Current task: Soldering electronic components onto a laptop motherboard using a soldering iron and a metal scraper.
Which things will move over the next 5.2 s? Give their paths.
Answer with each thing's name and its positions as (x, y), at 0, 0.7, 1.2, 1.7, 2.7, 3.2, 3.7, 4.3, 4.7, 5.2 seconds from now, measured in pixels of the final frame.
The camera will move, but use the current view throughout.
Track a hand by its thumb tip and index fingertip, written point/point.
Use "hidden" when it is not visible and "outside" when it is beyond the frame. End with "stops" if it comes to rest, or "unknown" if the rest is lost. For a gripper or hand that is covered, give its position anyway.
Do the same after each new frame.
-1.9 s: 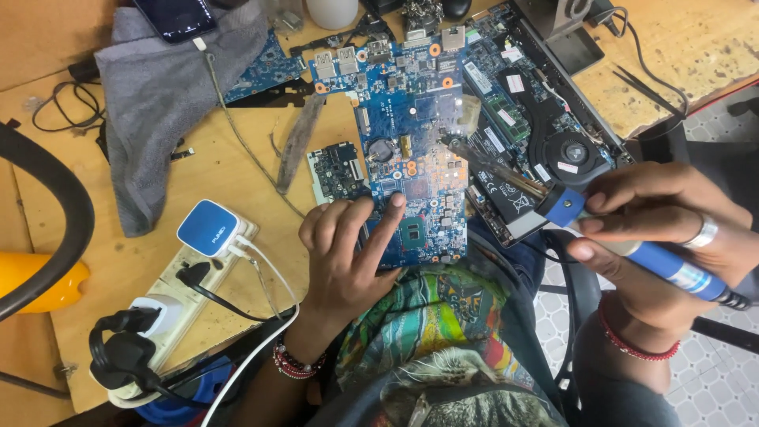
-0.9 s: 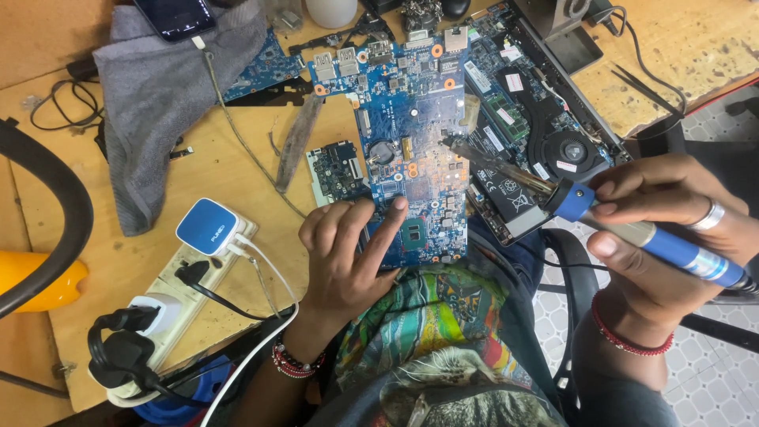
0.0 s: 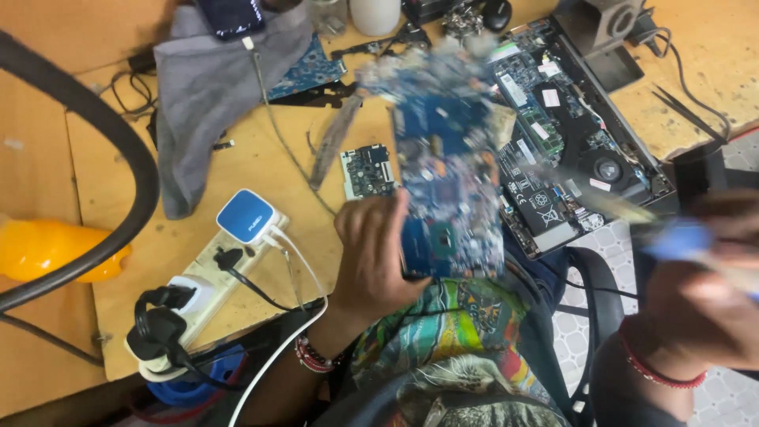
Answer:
blue-handled soldering iron: (700, 247) outside outside outside (559, 325) (565, 325) (624, 327) (695, 143) (699, 138) (714, 95)
blue laptop motherboard: (442, 160) (422, 158) (418, 155) (413, 160) (400, 154) (393, 153) (395, 156) (388, 151) (382, 150) (391, 151)
left hand: (437, 267)/(396, 196) (434, 245)/(387, 179) (442, 240)/(394, 179) (441, 244)/(390, 179) (421, 232)/(380, 175) (423, 235)/(373, 174) (427, 242)/(373, 177) (422, 237)/(359, 172) (421, 237)/(367, 172) (422, 246)/(364, 173)
right hand: (731, 285)/(713, 279) outside outside (738, 212)/(674, 230) (546, 339)/(535, 325) (566, 327)/(539, 319) (566, 310)/(583, 338) (607, 162)/(630, 192) (616, 170)/(654, 203) (724, 122)/(700, 155)

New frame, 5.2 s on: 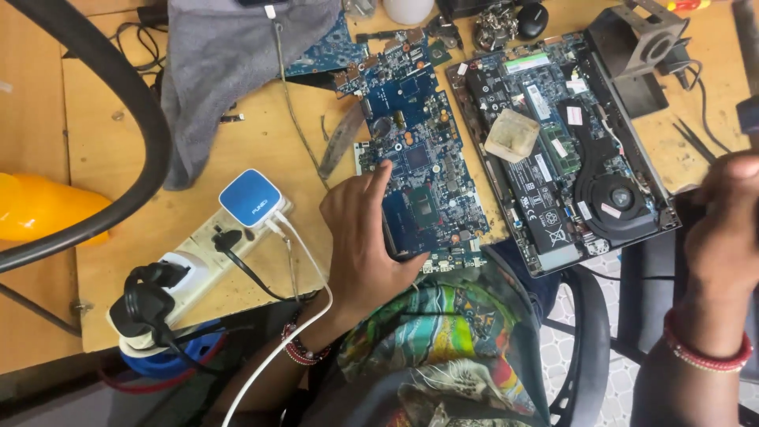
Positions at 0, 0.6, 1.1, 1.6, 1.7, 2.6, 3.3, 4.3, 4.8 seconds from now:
blue-handled soldering iron: (751, 137) outside (676, 74) stops
black tweezers: (695, 142) (695, 142) (689, 138) (685, 135) (676, 149) (588, 237) (580, 245) (576, 244) (571, 244)
right hand: (746, 162)/(715, 191) outside (707, 114)/(692, 103) (686, 160)/(691, 146) (691, 167)/(691, 147) (585, 246)/(579, 234) (579, 247)/(575, 246) (582, 250)/(576, 245) (575, 250)/(570, 246)

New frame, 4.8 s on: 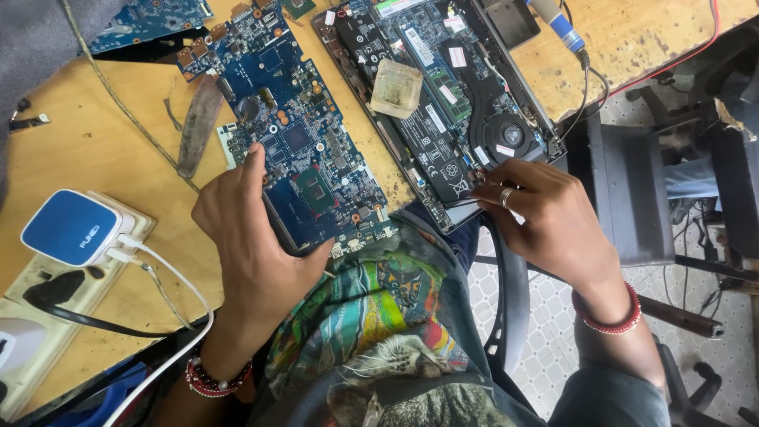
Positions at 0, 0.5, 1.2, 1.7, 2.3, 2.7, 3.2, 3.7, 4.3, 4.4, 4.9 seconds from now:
blue laptop motherboard: (291, 130) (290, 129) (286, 124) (291, 123) (233, 116) (340, 200) (324, 206) (320, 198) stops
black tweezers: (472, 197) (471, 196) (382, 123) (406, 104) (375, 140) (371, 155) stops
short piece of solder wire: (172, 114) (172, 114) (172, 114) (172, 114) (172, 114) (172, 114) (172, 114) (160, 115) (207, 155) (245, 203) hidden
left hand: (338, 228)/(257, 154) (336, 225)/(256, 152) (335, 232)/(261, 163) (334, 231)/(245, 165) (331, 255)/(241, 173) (375, 275)/(322, 208) (383, 291)/(332, 212) (261, 260)/(270, 221) (223, 249)/(137, 200) (242, 238)/(206, 190) (278, 244)/(291, 254)
right hand: (479, 201)/(473, 198) (481, 199)/(473, 197) (393, 120)/(385, 118) (425, 118)/(402, 98) (373, 160)/(381, 160) (509, 102)/(522, 80) (472, 94)/(476, 82) (160, 106)/(156, 108) (194, 171)/(184, 177) (230, 205)/(217, 208) (302, 245)/(290, 243)

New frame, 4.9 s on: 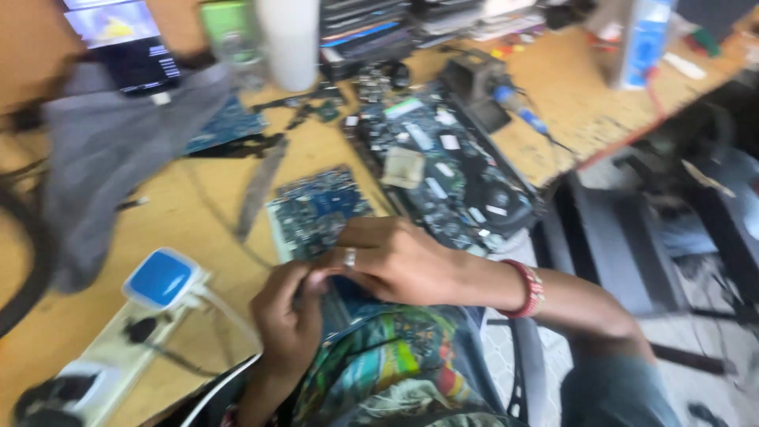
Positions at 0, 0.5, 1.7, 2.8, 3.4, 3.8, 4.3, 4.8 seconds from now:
blue-handled soldering iron: (512, 102) (512, 102) (541, 74) (423, 187) (416, 194) (411, 195) (410, 198) (408, 203)
left hand: (303, 275)/(313, 286) (311, 271)/(313, 262) (329, 254)/(330, 249) (321, 221)/(325, 218) (327, 216)/(326, 218) stops
right hand: (325, 270)/(315, 270) (486, 114)/(483, 99) (601, 69)/(575, 91) (441, 185)/(459, 183) (425, 187)/(439, 185) (425, 186)/(439, 183) (425, 195)/(439, 188) (422, 205)/(438, 197)

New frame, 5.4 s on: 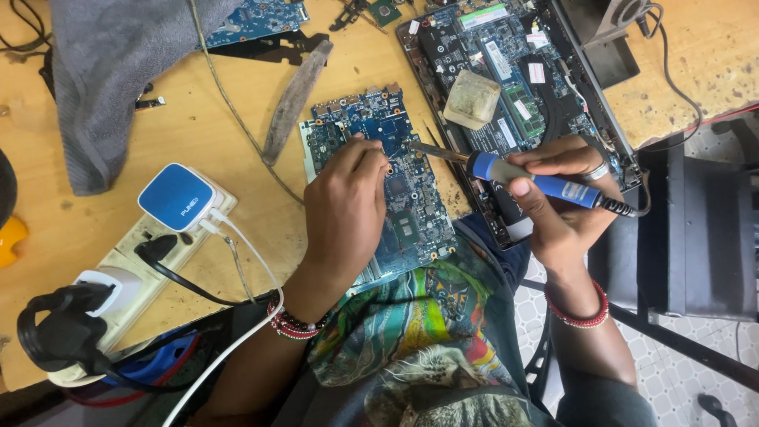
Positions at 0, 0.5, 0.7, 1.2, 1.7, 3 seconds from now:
blue-handled soldering iron: (495, 168) (491, 174) (490, 174) (493, 172) (485, 181) (486, 181)
left hand: (386, 164)/(384, 164) (382, 163)/(385, 159) (383, 162)/(385, 156) (376, 162)/(383, 147) stops
right hand: (508, 175)/(529, 168) (499, 186)/(522, 176) (498, 185)/(520, 175) (509, 184)/(527, 181) (500, 200)/(518, 192) (500, 198)/(519, 192)

